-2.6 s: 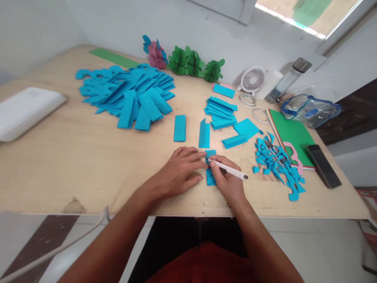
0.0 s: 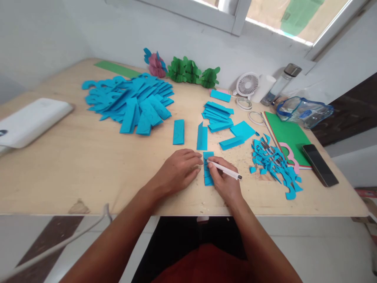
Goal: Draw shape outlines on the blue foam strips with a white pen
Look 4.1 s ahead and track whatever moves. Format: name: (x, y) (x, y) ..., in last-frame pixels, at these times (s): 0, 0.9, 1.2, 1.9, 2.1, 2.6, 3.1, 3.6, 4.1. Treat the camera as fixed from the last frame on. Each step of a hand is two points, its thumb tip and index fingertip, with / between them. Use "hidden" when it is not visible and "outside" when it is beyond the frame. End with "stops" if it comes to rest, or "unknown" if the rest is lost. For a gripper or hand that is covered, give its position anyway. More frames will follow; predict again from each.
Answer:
left hand: (198, 167)/(204, 167) (186, 165)/(199, 169) (186, 165)/(198, 169) (184, 165)/(198, 169) (185, 165)/(198, 169) (188, 164)/(198, 169) (190, 164)/(199, 168) stops

